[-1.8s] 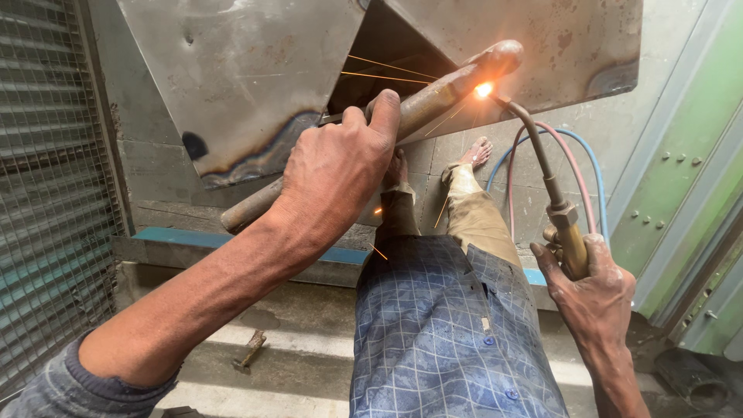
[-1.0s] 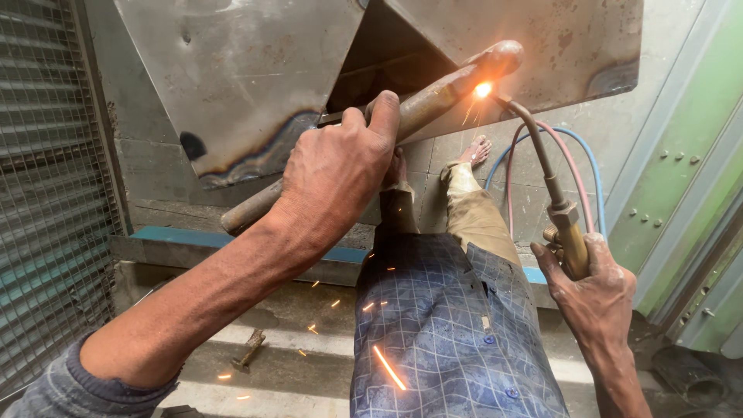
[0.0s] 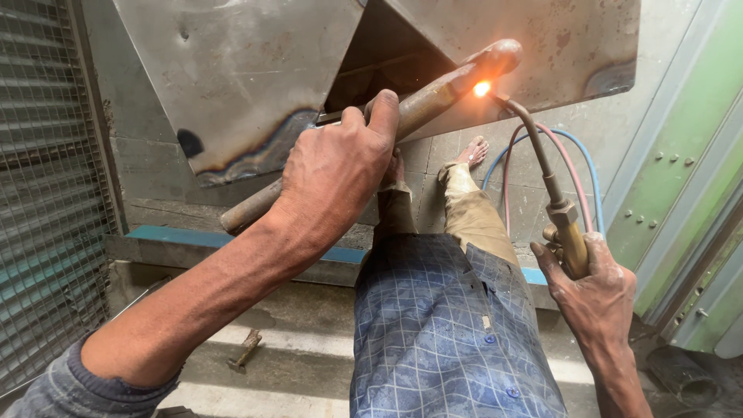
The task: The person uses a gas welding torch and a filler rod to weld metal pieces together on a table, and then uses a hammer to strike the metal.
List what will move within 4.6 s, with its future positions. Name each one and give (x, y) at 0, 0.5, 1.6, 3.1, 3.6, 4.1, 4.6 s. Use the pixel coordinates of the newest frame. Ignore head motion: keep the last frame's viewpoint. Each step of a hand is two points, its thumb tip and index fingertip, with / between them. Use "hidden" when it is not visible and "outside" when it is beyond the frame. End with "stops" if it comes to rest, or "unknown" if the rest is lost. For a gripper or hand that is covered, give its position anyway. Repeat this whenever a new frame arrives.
ball-peen hammer with wooden handle: (406, 114) (406, 114) (406, 112) (410, 109) (413, 109) (412, 108) (401, 132)
gas welding torch with brass handle: (560, 207) (560, 206) (569, 202) (569, 199) (574, 198) (592, 194) outside
left hand: (384, 145)/(375, 96) (383, 143)/(374, 98) (379, 142)/(374, 93) (372, 134)/(379, 86) (377, 135)/(379, 87) (375, 132)/(379, 90) (405, 160)/(373, 141)
right hand: (535, 251)/(562, 234) (536, 250)/(563, 233) (544, 248)/(570, 228) (545, 248)/(572, 227) (549, 247)/(576, 230) (571, 241)/(591, 230) (680, 213)/(686, 213)

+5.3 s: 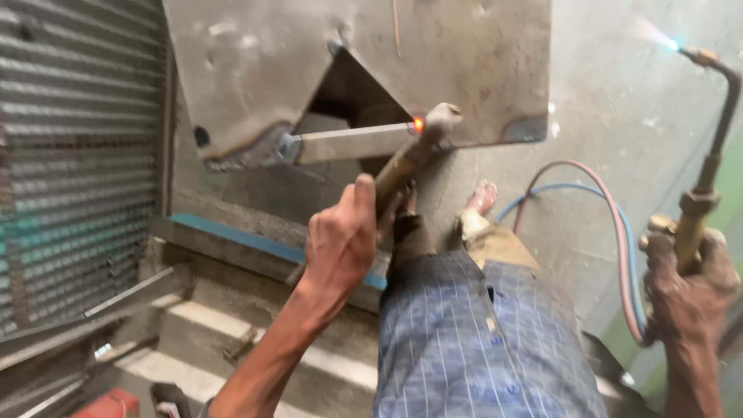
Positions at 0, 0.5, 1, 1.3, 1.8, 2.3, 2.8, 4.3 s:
ball-peen hammer with wooden handle: (385, 183) (356, 183) (344, 175) (338, 159) (331, 110) (303, 113) (276, 123) outside
gas welding torch with brass handle: (700, 200) (712, 183) (708, 136) (680, 143) (668, 157) (678, 160) (638, 159) (672, 272)
thin copper-coloured filler rod: (396, 26) (396, 26) (396, 26) (396, 26) (396, 26) (396, 26) (396, 26) outside
left hand: (382, 199)/(363, 175) (368, 189)/(344, 184) (355, 138)/(363, 155) (361, 155)/(343, 151) (329, 119)/(309, 112) (294, 152)/(270, 134) (284, 147)/(259, 140) outside
right hand: (657, 237)/(669, 234) (666, 225)/(682, 222) (655, 181)/(677, 179) (630, 185)/(650, 187) (622, 200)/(646, 201) (631, 205)/(654, 210) (596, 199)/(618, 204) (612, 281)/(612, 291)

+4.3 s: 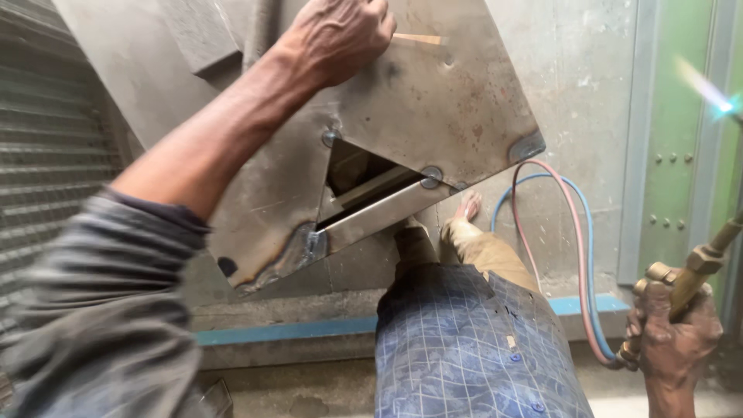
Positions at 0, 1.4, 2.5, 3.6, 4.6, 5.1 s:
ball-peen hammer with wooden handle: (260, 29) (260, 29) (260, 29) (260, 29) (246, 97) (244, 132)
gas welding torch with brass handle: (707, 257) (544, 263) (567, 274) (556, 271) (559, 274) (554, 282)
left hand: (371, 19)/(362, 19) (165, 128)/(169, 128) unknown
right hand: (655, 282)/(656, 288) (551, 304)/(564, 282) (569, 316)/(583, 290) (557, 311)/(574, 291) (562, 316)/(576, 293) (558, 320)/(577, 302)

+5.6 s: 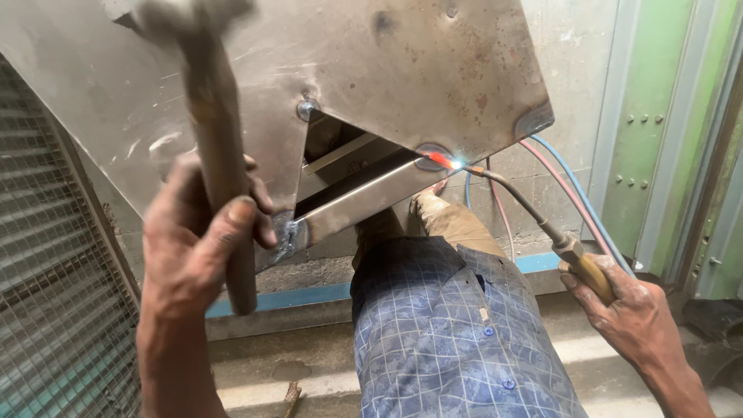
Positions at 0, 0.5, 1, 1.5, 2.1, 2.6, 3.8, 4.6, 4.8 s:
ball-peen hammer with wooden handle: (221, 151) (304, 208) (312, 211) (344, 221) (360, 224) (364, 224) (385, 230) (368, 206) (360, 207)
gas welding torch with brass handle: (565, 245) (563, 244) (558, 237) (563, 242) (562, 235) (561, 239) (659, 210) (662, 188) (662, 181)
left hand: (248, 198)/(243, 179) (324, 245)/(316, 233) (334, 248)/(319, 240) (360, 255)/(342, 238) (372, 260)/(356, 248) (377, 257)/(361, 243) (399, 252)/(373, 224) (394, 237)/(368, 219) (391, 236)/(366, 221)
right hand: (569, 289)/(585, 267) (572, 288)/(584, 261) (567, 281)/(578, 252) (571, 286)/(584, 262) (569, 275)/(582, 251) (573, 282)/(585, 256) (636, 246)/(653, 244) (648, 233)/(649, 239) (648, 232)/(649, 237)

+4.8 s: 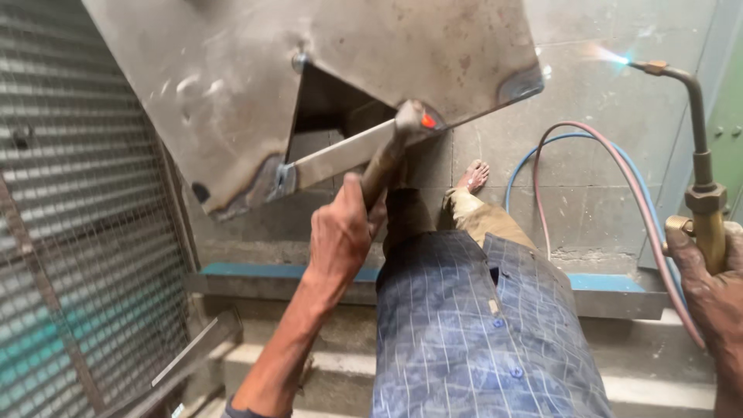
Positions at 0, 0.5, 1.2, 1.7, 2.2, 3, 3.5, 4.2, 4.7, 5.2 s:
ball-peen hammer with wooden handle: (374, 183) (375, 188) (378, 187) (388, 208) (286, 233) (221, 299) (224, 287) (221, 304) (226, 302) (229, 298)
gas welding torch with brass handle: (705, 195) (714, 203) (717, 198) (721, 188) (646, 209) (456, 198) (451, 208) (455, 199) (445, 209) (442, 204)
left hand: (389, 201)/(366, 182) (389, 192)/(364, 177) (390, 200)/(367, 185) (408, 210)/(384, 194) (304, 246)/(308, 241) (229, 305)/(247, 292) (229, 294)/(249, 284) (215, 316)/(240, 296) (216, 311)/(245, 294) (223, 307)/(249, 288)
right hand: (682, 248)/(685, 257) (680, 245)/(682, 260) (689, 240)/(703, 248) (688, 234)/(701, 241) (631, 247)/(640, 220) (476, 251)/(478, 216) (474, 251)/(477, 213) (478, 244)/(483, 207) (468, 249)/(468, 214) (467, 247)/(469, 209)

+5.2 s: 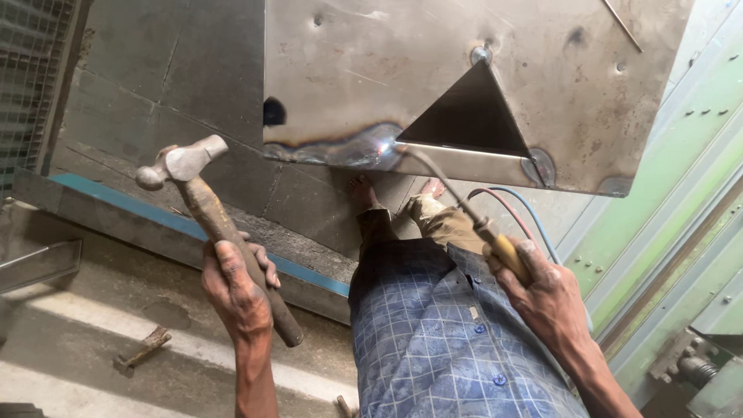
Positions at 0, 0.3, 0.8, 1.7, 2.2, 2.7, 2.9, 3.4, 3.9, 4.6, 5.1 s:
ball-peen hammer with wooden handle: (228, 238) (238, 240) (239, 236) (254, 233) (265, 231) (283, 231) (325, 230) (352, 216) (339, 218) (319, 215) (342, 186)
gas welding torch with brass handle: (484, 228) (487, 225) (484, 229) (483, 228) (480, 228) (489, 222) (516, 209) (558, 210) (557, 216) (551, 220) (565, 217)
left hand: (228, 246)/(247, 234) (234, 245)/(256, 236) (236, 244)/(260, 233) (260, 239)/(276, 232) (271, 238)/(286, 235) (287, 242)/(298, 238) (333, 244)/(322, 230) (370, 226)/(340, 220) (359, 221)/(327, 210) (340, 218)/(310, 218) (363, 196)/(332, 195)
right hand: (499, 270)/(505, 240) (498, 266)/(505, 241) (499, 270)/(506, 239) (496, 268)/(505, 237) (495, 271)/(501, 241) (500, 264)/(504, 241) (520, 257)/(520, 235) (548, 251)/(553, 240) (553, 260)/(556, 246) (545, 258)/(547, 244) (550, 252)/(555, 245)

